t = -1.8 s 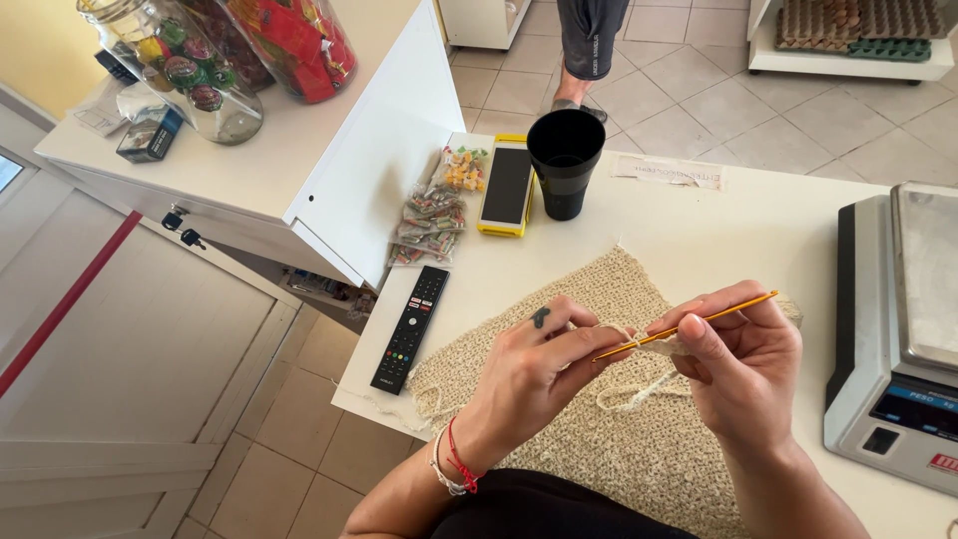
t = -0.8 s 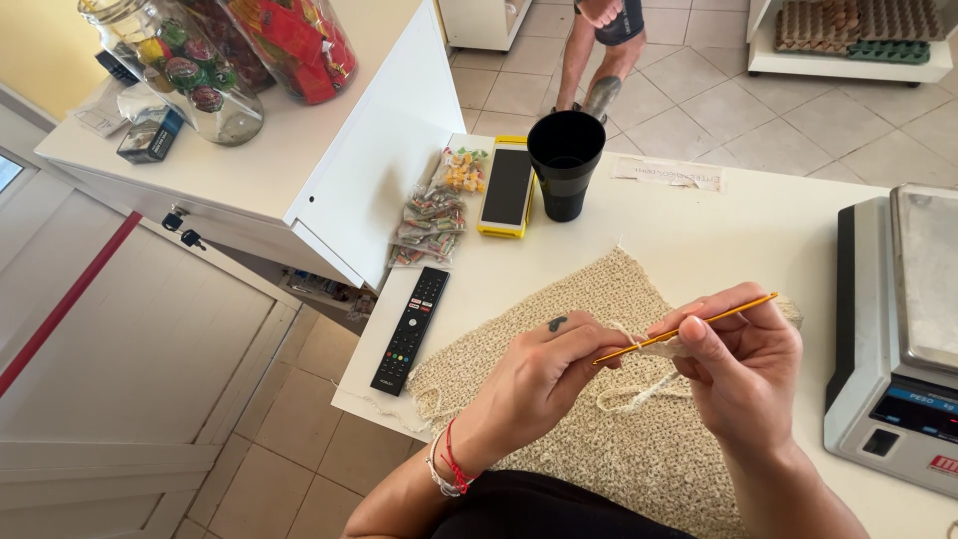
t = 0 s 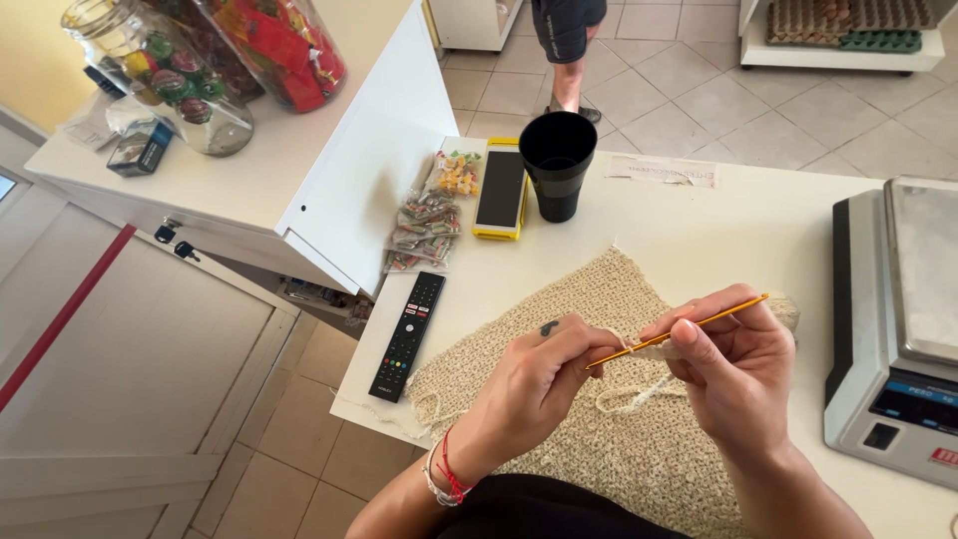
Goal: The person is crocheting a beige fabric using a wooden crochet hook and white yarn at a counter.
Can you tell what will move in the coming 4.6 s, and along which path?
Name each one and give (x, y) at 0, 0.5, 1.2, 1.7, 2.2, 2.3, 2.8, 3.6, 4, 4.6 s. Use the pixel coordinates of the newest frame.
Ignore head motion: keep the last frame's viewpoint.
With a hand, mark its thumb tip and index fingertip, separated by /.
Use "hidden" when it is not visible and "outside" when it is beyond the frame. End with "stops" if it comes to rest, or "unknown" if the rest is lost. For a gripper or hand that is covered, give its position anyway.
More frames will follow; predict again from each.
orange crochet hook: (677, 331) (711, 310) (750, 323) (728, 394) (690, 339) (700, 328) (741, 311) (677, 356) (720, 327) (685, 318)
cream crocheted yarn strip: (654, 352) (665, 338) (671, 347) (653, 352) (649, 343) (654, 341) (670, 350) (644, 352) (623, 359) (627, 373)
left hand: (594, 355)/(621, 348) (614, 349)/(642, 345) (618, 349)/(634, 342) (609, 344)/(623, 333) (610, 356)/(624, 333) (613, 357)/(627, 337) (611, 360)/(624, 350) (622, 358)/(625, 331) (624, 370)/(619, 360) (623, 377)/(622, 372)
right hand: (681, 327)/(686, 328) (722, 301)/(725, 313) (760, 312)/(769, 314) (702, 382)/(712, 369) (677, 337)/(700, 343) (704, 329)/(724, 333) (747, 301)/(748, 309) (670, 360)/(692, 361) (719, 333)/(730, 324) (693, 309)/(694, 315)

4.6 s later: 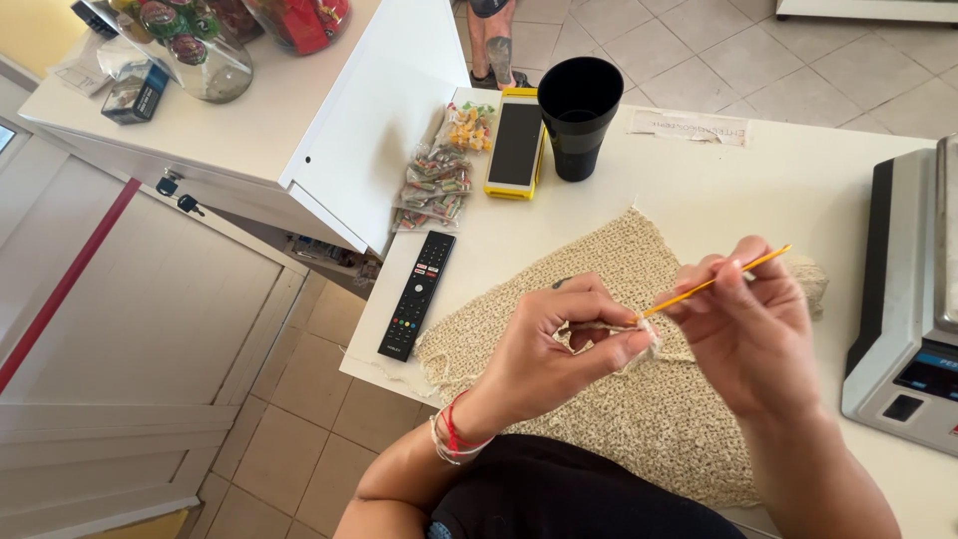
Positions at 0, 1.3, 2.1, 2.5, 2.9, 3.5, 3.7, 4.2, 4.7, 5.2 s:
orange crochet hook: (716, 280) (761, 397) (728, 307) (767, 291) (719, 370) (730, 303) (766, 293) (735, 286) (778, 340) (685, 382)
cream crocheted yarn strip: (650, 337) (670, 347) (677, 325) (685, 334) (663, 332) (652, 329) (654, 333) (653, 351) (637, 336) (630, 320)
left hand: (646, 341)/(644, 335) (638, 332)/(643, 309) (635, 334)/(648, 309) (631, 329)/(649, 301) (633, 311)/(620, 301) (645, 340)/(644, 328) (643, 342)/(644, 331) (643, 357)/(650, 346) (644, 342)/(642, 324) (633, 327)/(627, 322)
right hand: (726, 271)/(726, 278) (720, 384)/(753, 381) (740, 311)/(749, 304) (777, 287)/(778, 291) (704, 351)/(715, 350) (741, 307)/(746, 300) (773, 298)/(775, 287) (756, 271)/(756, 271) (772, 341)/(809, 332) (672, 376)/(692, 373)

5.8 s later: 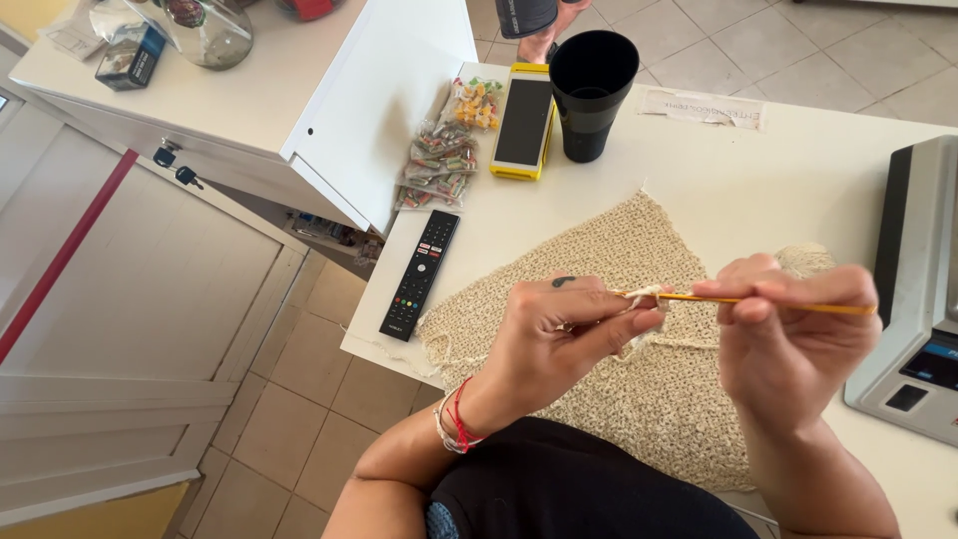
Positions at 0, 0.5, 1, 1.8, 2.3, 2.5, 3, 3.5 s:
orange crochet hook: (748, 302) (767, 274) (720, 376) (726, 297) (786, 276) (782, 273) (722, 268) (594, 229)
cream crocheted yarn strip: (651, 307) (651, 325) (657, 302) (674, 317) (664, 331) (659, 342) (660, 314) (528, 304)
left hand: (652, 325)/(650, 324) (638, 324)/(651, 309) (648, 292)/(651, 268) (664, 310)/(670, 292) (656, 330)/(650, 329) (649, 346)/(654, 339) (655, 322)/(656, 325) (483, 259)/(500, 284)
right hand: (748, 313)/(775, 305) (781, 269)/(790, 268) (705, 355)/(722, 364) (726, 304)/(751, 303) (795, 282)/(796, 270) (797, 268)/(795, 259) (738, 259)/(749, 259) (668, 299)/(650, 286)

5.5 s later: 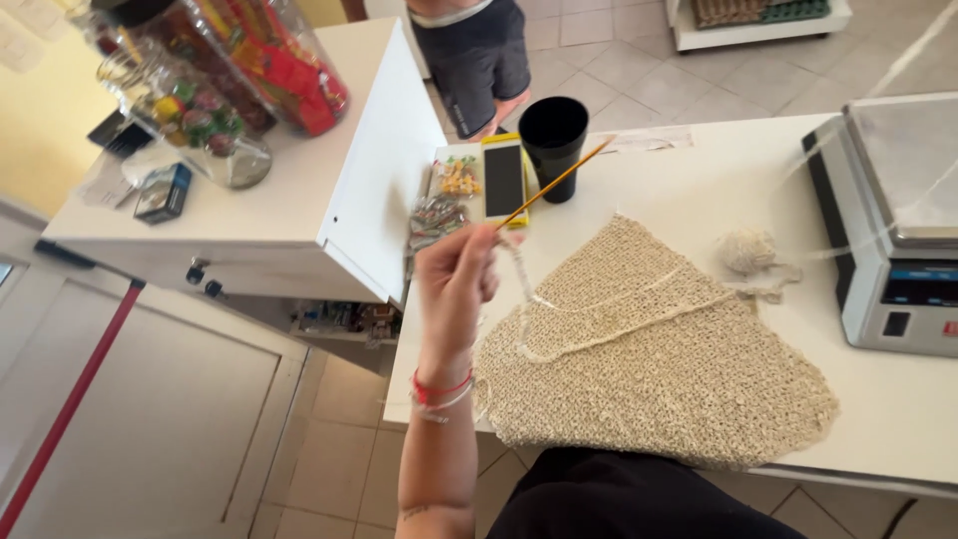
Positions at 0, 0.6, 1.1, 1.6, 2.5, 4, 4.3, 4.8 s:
orange crochet hook: (555, 181) (614, 199) (571, 207) (618, 211) (741, 197) (821, 234) (818, 245) (823, 248)
cream crocheted yarn strip: (521, 275) (567, 265) (603, 269) (621, 279) (695, 230) (738, 252) stops
left hand: (481, 225)/(504, 243) (544, 237)/(556, 247) (514, 236)/(526, 242) (570, 245)/(580, 241) (674, 246)/(665, 229) (688, 258)/(694, 244) stops
right hand: (858, 139)/(853, 94) (567, 309)/(558, 255) unknown

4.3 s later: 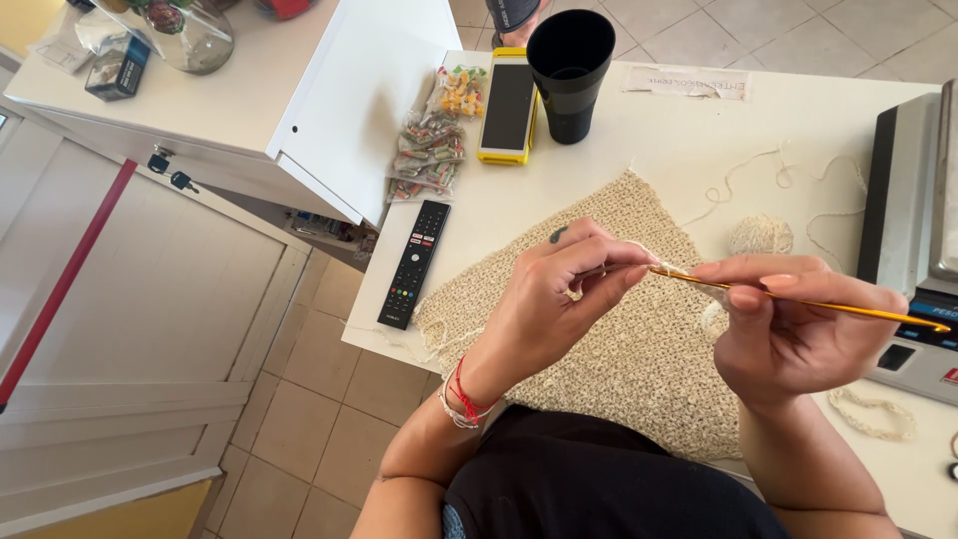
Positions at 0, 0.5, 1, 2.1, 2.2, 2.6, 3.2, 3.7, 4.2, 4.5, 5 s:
orange crochet hook: (798, 298) (801, 303) (762, 321) (717, 291) (718, 287) (793, 259) (759, 275) (713, 284) (734, 270) (786, 255) (707, 267)
cream crocheted yarn strip: (699, 286) (698, 285) (689, 284) (674, 269) (674, 269) (701, 272) (693, 276) (660, 273) (666, 308) (668, 345) (668, 317)
left hand: (639, 274)/(652, 259) (640, 276)/(652, 261) (635, 268)/(642, 250) (649, 284)/(647, 252) (647, 284)/(651, 247) (651, 294)/(657, 277) (641, 275)/(633, 259) (650, 293)/(645, 257) (656, 302)/(644, 301) (658, 345)/(662, 332) (662, 326)/(660, 313)
right hand: (743, 287)/(785, 286) (748, 292)/(794, 297) (716, 296)/(758, 307) (683, 277)/(702, 280) (686, 277)/(706, 280) (764, 264)/(788, 254) (730, 271)/(758, 267) (697, 286)/(722, 290) (723, 280)/(747, 263) (769, 266)/(787, 249) (716, 268)/(715, 263)

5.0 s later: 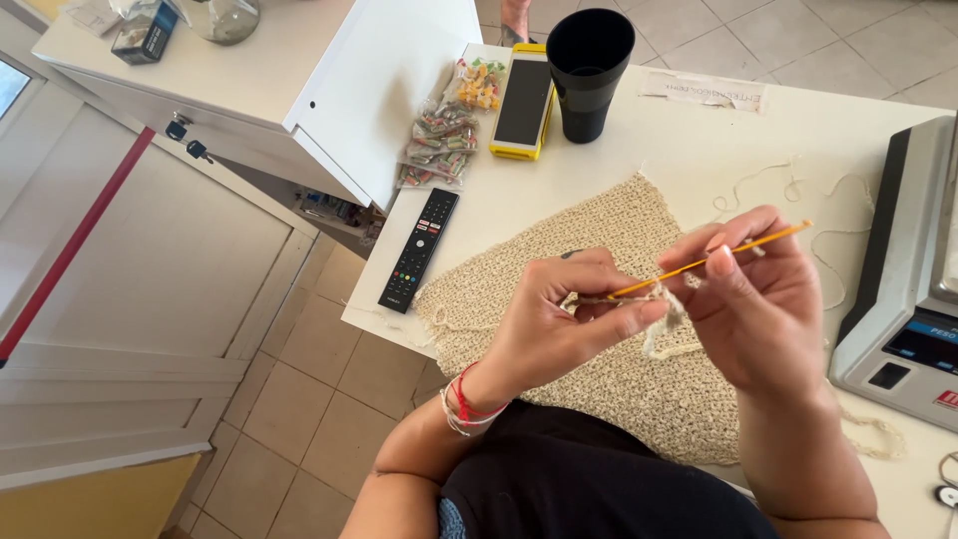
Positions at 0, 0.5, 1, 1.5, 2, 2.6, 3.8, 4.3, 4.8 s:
orange crochet hook: (709, 260) (776, 256) (791, 292) (771, 327) (712, 300) (753, 256) (778, 247) (797, 294) (764, 353)
cream crocheted yarn strip: (668, 307) (693, 298) (694, 303) (689, 307) (669, 291) (695, 285) (654, 325) (649, 310) (650, 303)
left hand: (661, 315)/(660, 303) (631, 303)/(650, 283) (632, 295)/(653, 272) (630, 292)/(650, 268) (636, 294)/(645, 276) (630, 284)/(648, 255) (637, 320)/(643, 304) (645, 305)/(655, 274) (636, 286)/(643, 261)
right hand: (719, 262)/(718, 257) (770, 261)/(773, 255) (778, 294)/(800, 281) (749, 318)/(783, 318) (688, 292)/(704, 290) (762, 255)/(769, 257) (776, 250)/(782, 238) (787, 294)/(812, 283) (750, 338)/(753, 339)

